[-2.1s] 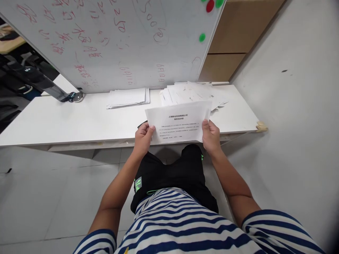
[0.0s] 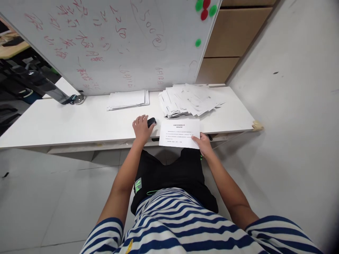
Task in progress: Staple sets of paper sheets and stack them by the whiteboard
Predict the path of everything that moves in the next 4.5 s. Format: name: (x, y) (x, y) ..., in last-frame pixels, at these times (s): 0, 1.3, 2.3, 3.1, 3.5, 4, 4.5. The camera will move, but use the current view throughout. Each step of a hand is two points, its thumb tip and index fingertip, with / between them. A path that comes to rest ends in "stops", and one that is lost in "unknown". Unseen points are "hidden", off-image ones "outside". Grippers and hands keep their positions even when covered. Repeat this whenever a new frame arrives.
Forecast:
paper set with printed title and text: (180, 133) (170, 139) (169, 139) (189, 126) (185, 122) (149, 103) (127, 100)
left hand: (154, 124)/(150, 118) (159, 114)/(157, 114) (146, 111)/(150, 114) (154, 129)/(149, 125) (153, 128)/(148, 125) stops
right hand: (191, 136)/(193, 134) (182, 139)/(181, 139) (181, 140)/(179, 139) (206, 127)/(204, 126) (202, 123)/(201, 123) (166, 99)/(166, 102) (140, 99)/(143, 95)

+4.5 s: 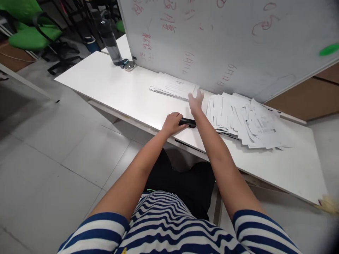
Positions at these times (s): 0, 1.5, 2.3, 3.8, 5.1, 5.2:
black stapler: (186, 123) (192, 124) (192, 124) (219, 157) stops
blank white paper set: hidden (264, 127) (263, 129) (212, 142) (210, 139) (210, 139)
left hand: (188, 126)/(184, 122) (186, 123)/(183, 119) (186, 123)/(183, 118) (197, 139)/(191, 130) (199, 135)/(197, 131) (198, 136)/(197, 131)
right hand: (191, 91)/(195, 87) (254, 127)/(257, 130) (260, 129)/(259, 129) (265, 151)/(235, 137) (218, 146)/(217, 144) (217, 146)/(215, 144)

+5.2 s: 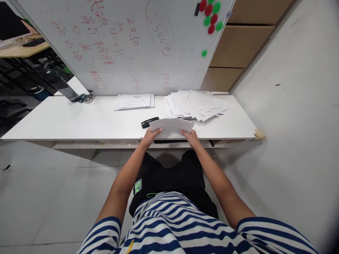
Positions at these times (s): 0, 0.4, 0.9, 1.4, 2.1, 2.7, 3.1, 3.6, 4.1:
black stapler: (150, 122) (150, 122) (150, 122) (153, 122) (153, 124) (154, 125) (154, 125) (155, 127) (153, 128)
blank white paper set: (172, 127) (173, 127) (176, 132) (178, 134) (172, 136) (172, 135) (172, 136) (173, 135) (174, 134)
left hand: (163, 129)/(162, 127) (163, 127)/(163, 127) (158, 125)/(158, 125) (153, 124)/(151, 121) (153, 126)/(152, 122) (154, 127)/(153, 123) (156, 112)/(155, 115) (162, 117)/(158, 114) (163, 118)/(160, 115)
right hand: (180, 130)/(180, 130) (180, 130)/(181, 130) (184, 135)/(185, 134) (186, 136)/(187, 135) (179, 138)/(180, 137) (179, 137)/(180, 136) (182, 135)/(181, 135) (182, 133)/(184, 136) (184, 130)/(188, 135)

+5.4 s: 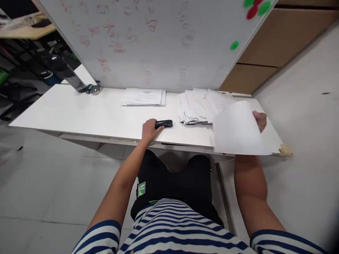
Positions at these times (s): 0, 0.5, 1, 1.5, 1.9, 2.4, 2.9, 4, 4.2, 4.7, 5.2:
blank white paper set: hidden (147, 86) (145, 99) (144, 97) stops

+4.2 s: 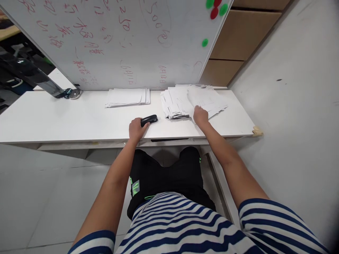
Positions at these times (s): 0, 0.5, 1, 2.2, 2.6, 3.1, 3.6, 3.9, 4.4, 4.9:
paper set with printed table: (206, 101) (203, 105) (201, 105) (272, 142) (263, 152) (186, 122) (170, 126) (168, 130) (177, 115) (165, 121)
left hand: (148, 123)/(144, 120) (148, 123)/(143, 120) (148, 123)/(143, 120) (204, 102)/(201, 99) (204, 98)/(204, 98) (173, 121)/(171, 124) (161, 128)/(159, 131) (161, 135)/(161, 135) (164, 126)/(162, 122) (163, 124)/(162, 122)
right hand: (197, 111)/(196, 110) (194, 107)/(198, 104) (200, 104)/(199, 105) (277, 160)/(258, 162) (262, 162)/(245, 164) (187, 141)/(184, 134) (174, 139)/(169, 133) (181, 141)/(183, 132) (184, 121)/(181, 118) (172, 126)/(171, 123)

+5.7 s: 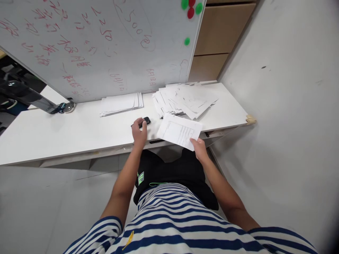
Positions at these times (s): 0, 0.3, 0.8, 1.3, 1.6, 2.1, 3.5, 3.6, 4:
black stapler: (142, 123) (143, 124) (145, 129) stops
paper set with printed table: (180, 131) (173, 137) (167, 138) (167, 139) (166, 139) (169, 136) (120, 104) stops
left hand: (148, 123)/(143, 118) (147, 124)/(144, 122) (150, 131)/(150, 125) (152, 115)/(147, 112) (154, 118)/(148, 111) (149, 123)/(148, 117) (147, 129)/(144, 127) stops
right hand: (189, 138)/(188, 136) (186, 142)/(183, 140) (179, 141)/(176, 140) (179, 141)/(177, 139) (177, 144)/(175, 142) (180, 138)/(180, 139) (125, 102)/(133, 97) (126, 105)/(135, 99) (183, 98)/(188, 93)

